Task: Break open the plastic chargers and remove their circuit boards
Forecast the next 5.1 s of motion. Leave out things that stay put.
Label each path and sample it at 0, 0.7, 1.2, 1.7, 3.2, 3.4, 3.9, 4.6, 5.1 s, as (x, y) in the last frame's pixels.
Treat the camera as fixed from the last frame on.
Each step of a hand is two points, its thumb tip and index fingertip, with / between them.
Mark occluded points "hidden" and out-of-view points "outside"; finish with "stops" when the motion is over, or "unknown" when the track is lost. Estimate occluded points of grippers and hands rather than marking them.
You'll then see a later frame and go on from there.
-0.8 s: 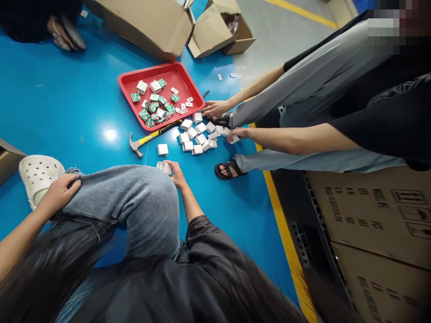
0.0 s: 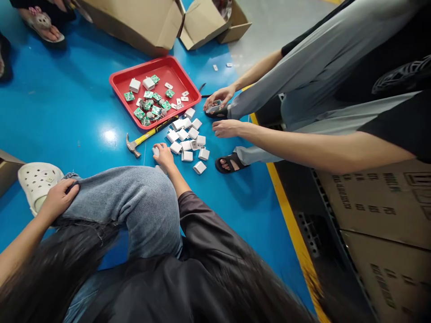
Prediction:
white charger casing: (156, 153) (160, 168) (161, 170) (162, 171) (162, 171) (162, 171) (162, 171) hidden hidden
white charger casing: (176, 148) (176, 148) (176, 148) (176, 148) (161, 163) stops
white charger casing: (187, 145) (187, 145) (187, 145) (186, 145) (168, 161) (174, 165) stops
right hand: (154, 155)/(153, 147) (159, 175)/(152, 162) (156, 173)/(153, 161) (174, 153)/(180, 143) (159, 167)/(164, 153) (178, 155)/(181, 150) (184, 163)/(187, 157) (170, 172)/(176, 159) (169, 166)/(177, 159)

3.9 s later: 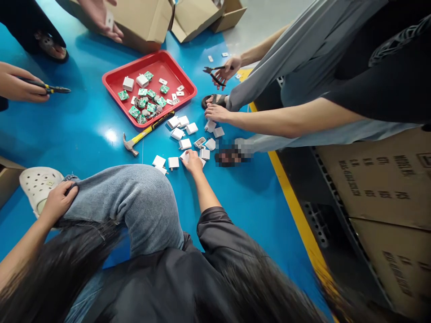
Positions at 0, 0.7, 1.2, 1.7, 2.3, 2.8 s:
white charger casing: (174, 162) (173, 164) (173, 163) (171, 167) (167, 172) (159, 171)
right hand: (183, 160)/(185, 153) (169, 170)/(174, 156) (168, 163)/(175, 156) (161, 165)/(153, 157) (166, 158)/(165, 152) (156, 186)/(159, 173)

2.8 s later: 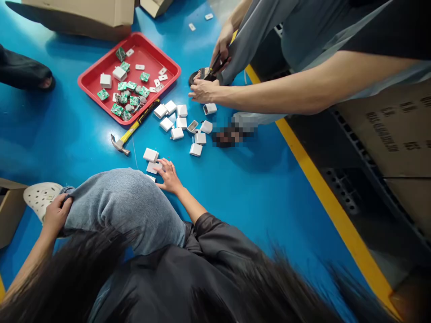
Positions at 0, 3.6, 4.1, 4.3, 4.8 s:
right hand: (152, 183)/(153, 170) (63, 184)/(74, 173) (48, 184)/(51, 179) (77, 193)/(77, 192) (64, 197)/(67, 195)

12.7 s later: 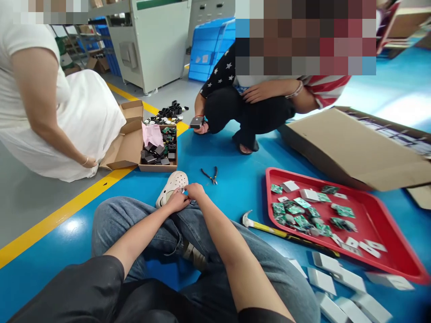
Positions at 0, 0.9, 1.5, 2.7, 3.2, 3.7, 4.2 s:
black plastic charger: (197, 123) (197, 123) (197, 123) (211, 153) (211, 175) (215, 198) (231, 217)
black-handled pliers: (212, 178) (212, 178) (212, 178) hidden (269, 223) (269, 230) (317, 242)
left hand: (190, 200)/(188, 204) (190, 199)/(188, 203) (187, 154)/(190, 143) (201, 159)/(206, 151) (201, 184)/(199, 168) (198, 204)/(198, 184) (207, 219)/(206, 202)
right hand: (190, 194)/(186, 191) (190, 195)/(186, 190) (211, 159)/(209, 156) unknown

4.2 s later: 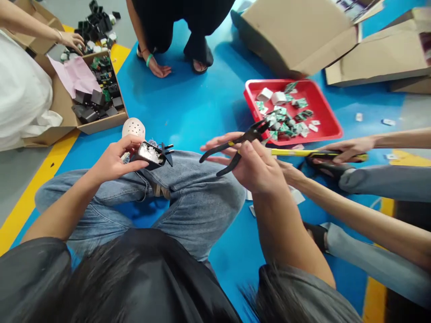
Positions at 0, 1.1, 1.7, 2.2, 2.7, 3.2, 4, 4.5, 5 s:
black plastic charger: (150, 154) (146, 160) (145, 162) (150, 169) (156, 173) (156, 172) (153, 168) (151, 169) hidden
black-handled pliers: (242, 142) (183, 164) (169, 160) (170, 174) (176, 174) (171, 174) (170, 171) (170, 172) (164, 171)
left hand: (148, 165)/(146, 146) (147, 171)/(145, 152) (154, 174)/(150, 158) (155, 179)/(152, 164) (157, 181)/(153, 168) (156, 181)/(152, 168) (153, 171)/(150, 162) (151, 170)/(149, 162) unknown
right hand: (242, 140)/(212, 141) (201, 161)/(179, 145) (183, 155)/(168, 144) (181, 176)/(173, 158) (180, 178)/(174, 168) (177, 172)/(177, 170) (178, 171)/(177, 171) (178, 171)/(177, 171) (175, 173)/(174, 162)

